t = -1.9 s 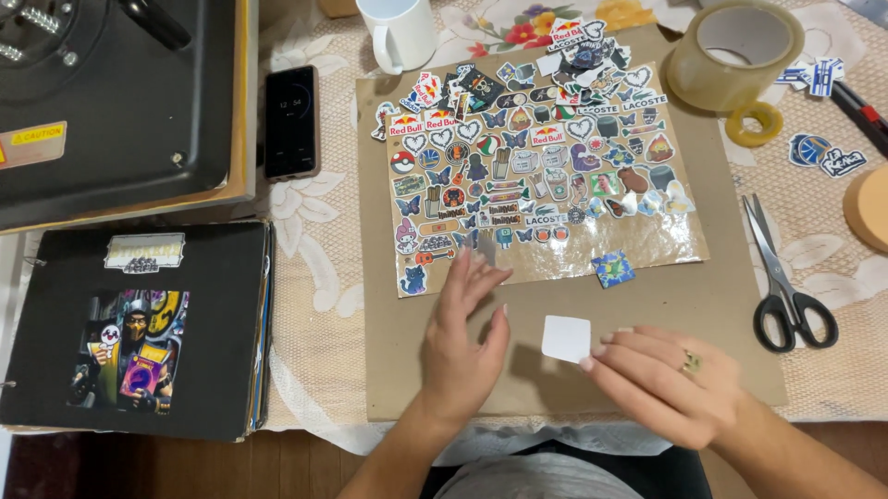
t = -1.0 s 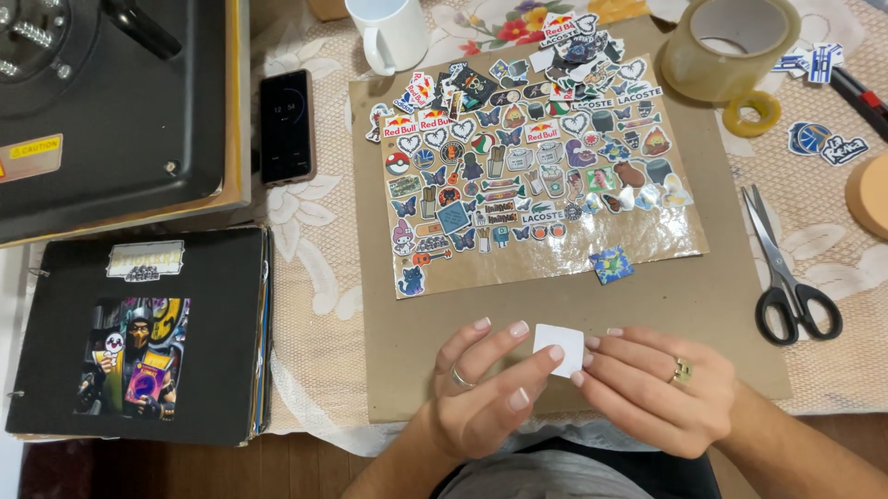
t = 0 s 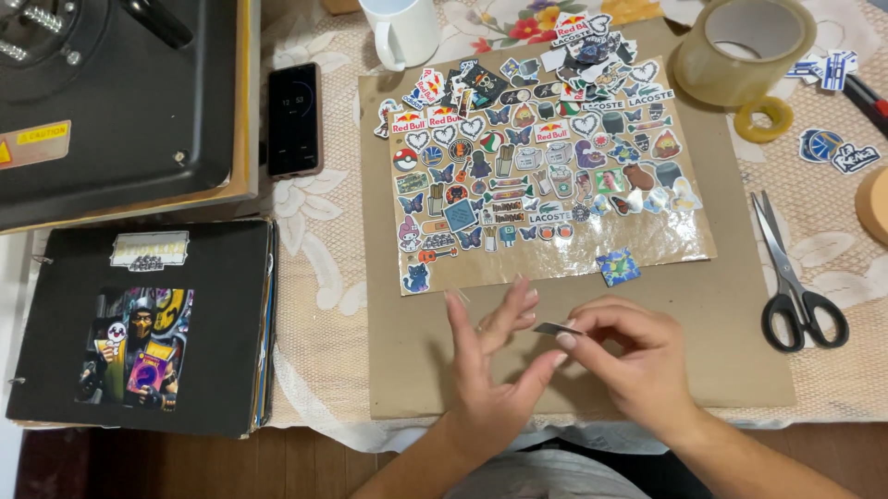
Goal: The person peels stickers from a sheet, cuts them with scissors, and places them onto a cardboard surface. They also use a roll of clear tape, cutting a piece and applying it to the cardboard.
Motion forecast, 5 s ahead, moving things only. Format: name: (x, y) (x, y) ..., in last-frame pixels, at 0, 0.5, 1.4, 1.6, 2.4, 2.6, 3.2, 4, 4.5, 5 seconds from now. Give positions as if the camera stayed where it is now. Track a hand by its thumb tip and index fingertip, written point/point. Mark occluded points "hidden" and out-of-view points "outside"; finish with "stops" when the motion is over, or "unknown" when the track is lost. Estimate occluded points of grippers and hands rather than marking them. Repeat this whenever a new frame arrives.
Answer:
blue square sticker: (556, 330) (550, 306) (469, 257) (455, 268) (449, 269) stops
black-handled scissors: (792, 286) (792, 286) (792, 286) (792, 286) (792, 286) (792, 286) (792, 286) (792, 273) (791, 286) (630, 401)
thin strip of clear tape: (462, 295) (415, 275) (343, 244) hidden hidden hidden hidden hidden hidden (585, 311)
left hand: (560, 355)/(452, 300) (530, 308)/(460, 243) (415, 300)/(342, 257) (456, 325)/(392, 273) (476, 334)/(415, 280) (482, 336)/(421, 275) (480, 333)/(421, 268) (370, 296)/(382, 285) (474, 299)/(481, 283) (566, 327)/(576, 312)
right hand: (561, 336)/(571, 342) (572, 319)/(566, 322) (481, 259)/(481, 250) (466, 265)/(475, 236) (461, 266)/(473, 236) (462, 266)/(471, 238) (455, 257)/(469, 253) (778, 285)/(792, 255) (797, 329)/(805, 285) (581, 438)/(606, 392)

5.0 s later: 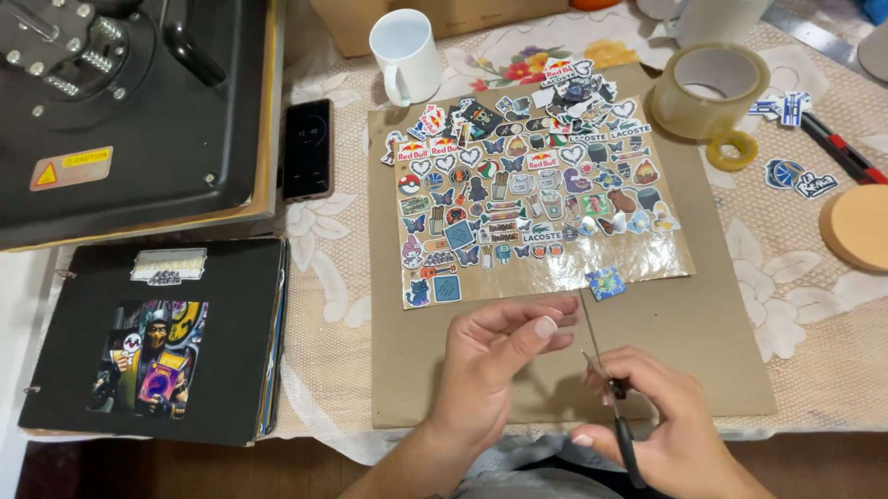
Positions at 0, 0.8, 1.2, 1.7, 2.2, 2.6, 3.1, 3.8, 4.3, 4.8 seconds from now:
blue square sticker: (459, 234) (459, 234) (459, 234) (459, 234) (459, 232) (455, 274) (469, 341) (471, 351) (472, 336) (472, 316)
black-handled scissors: (612, 392) (597, 343) (585, 340) (589, 338) (590, 323) stops
thin strip of clear tape: (569, 312) (519, 286) (540, 290) hidden hidden hidden hidden hidden (386, 279) hidden
left hand: (552, 327)/(561, 314) (541, 334)/(508, 297) (540, 299)/(526, 282) (416, 298)/(388, 269) (380, 317)/(352, 291) (399, 335)/(359, 299) (455, 353)/(440, 361) (452, 351)/(436, 353) (449, 342)/(382, 288) (455, 317)/(400, 252)
right hand: (572, 435)/(594, 392) (578, 360)/(595, 346) (589, 340)/(598, 335) (636, 373)/(594, 330) (471, 244)/(463, 217) (469, 268)/(471, 273) (505, 340)/(493, 334) (490, 359)/(489, 346) (481, 346)/(494, 339) (480, 315)/(479, 299)

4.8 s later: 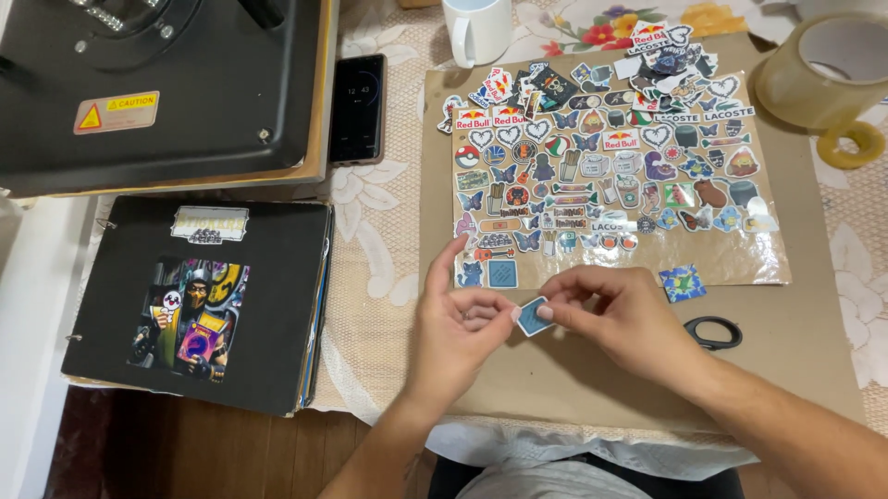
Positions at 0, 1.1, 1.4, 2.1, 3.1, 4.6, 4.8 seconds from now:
blue square sticker: (534, 316) (535, 273) stops
black-handled scissors: (698, 334) (698, 334) (698, 334) (698, 334) (656, 347) (740, 347) (741, 347)
thin strip of clear tape: hidden hidden hidden hidden (550, 320) (633, 357) (640, 356)
left hand: (516, 315)/(459, 238) (549, 343)/(500, 273) (554, 349)/(508, 278) (560, 355)/(518, 276) (540, 330)/(543, 316) (622, 359)/(623, 330) (631, 361)/(633, 353)
right hand: (542, 315)/(541, 298) (540, 268)/(541, 263) (541, 270)/(542, 263) (532, 266)/(551, 246) (684, 372)/(664, 333) (644, 370)/(670, 359) (645, 367)/(671, 359)

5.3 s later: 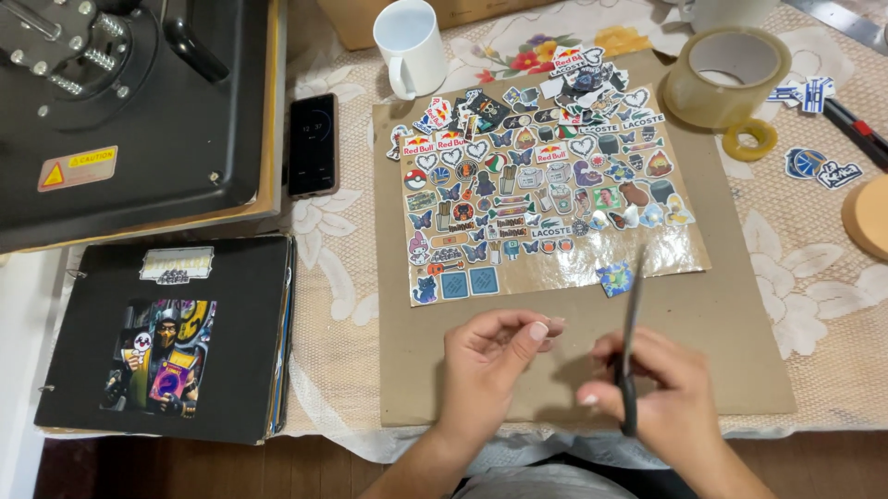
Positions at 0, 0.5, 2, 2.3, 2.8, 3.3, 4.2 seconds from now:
black-handled scissors: (627, 358) (596, 406) (650, 346) (798, 291) hidden hidden (788, 279)
small dark sticker with white edge: (529, 97) (529, 97) (529, 97) (529, 97) (529, 97) (532, 96) (544, 183)
left hand: (542, 328)/(547, 324) (546, 317)/(556, 315) (536, 296)/(508, 263) (421, 200)/(397, 171) (420, 208)/(386, 177) (416, 204)/(383, 172) (476, 230)/(468, 205)
right hand: (577, 397)/(596, 362) (562, 457)/(571, 415) (636, 376)/(649, 346) (801, 333)/(815, 279) (543, 90)/(519, 90) (542, 104)/(532, 88) (556, 191)/(559, 194)

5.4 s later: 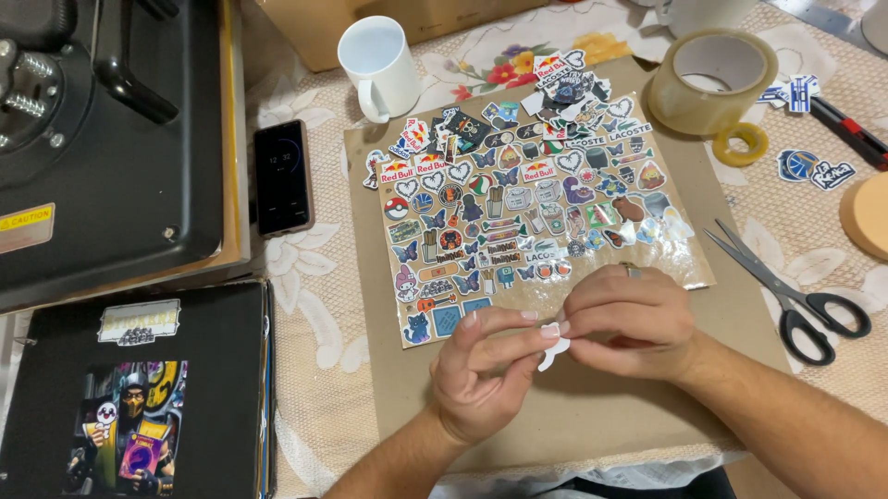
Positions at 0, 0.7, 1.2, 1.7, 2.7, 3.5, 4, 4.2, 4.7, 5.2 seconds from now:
small dark sticker with white edge: (552, 347) (642, 208) (578, 241) (509, 308) (608, 319) (583, 270) (580, 269) (579, 269) (578, 269) (572, 280)
left hand: (540, 350)/(465, 319) (515, 318)/(447, 274) (403, 263)/(343, 227) (422, 258)/(372, 221) (452, 261)/(406, 218) (452, 277)/(428, 235) (454, 278)/(428, 237) (453, 278)/(427, 236) (451, 277)/(449, 249) (451, 275)/(451, 264)
right hand: (560, 338)/(566, 329) (655, 212)/(655, 204) (596, 234)/(595, 230) (516, 306)/(513, 291) (621, 318)/(625, 324) (591, 261)/(601, 244) (596, 264)/(598, 245) (596, 264)/(596, 243) (581, 269)/(590, 245) (597, 80)/(583, 75)

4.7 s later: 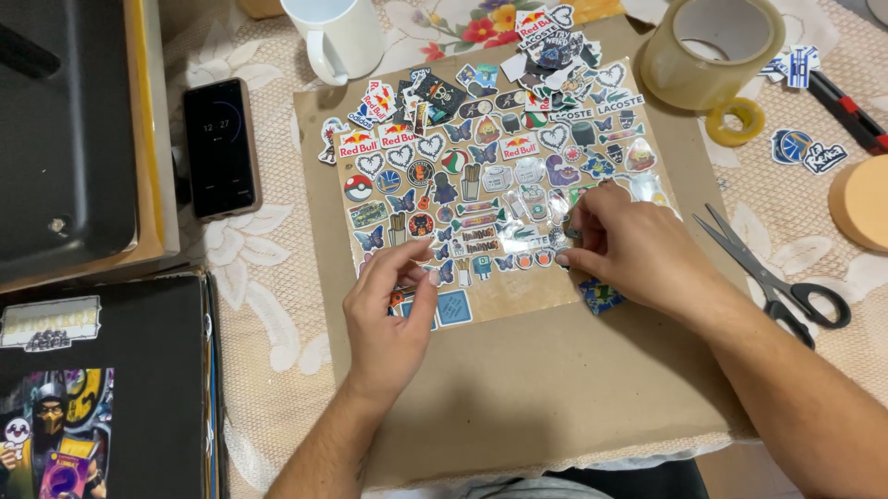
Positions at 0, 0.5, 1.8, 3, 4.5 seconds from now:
dark butterfly sticker: hidden hidden hidden (567, 51) (465, 289)
left hand: (428, 273)/(425, 241) (429, 271)/(428, 259) (337, 266)/(260, 211) (343, 251)/(267, 207) (458, 297)/(435, 255)
right hand: (570, 259)/(580, 232) (595, 42)/(579, 35) (556, 99)/(578, 78) (554, 68)/(568, 40) (500, 388)/(494, 374)

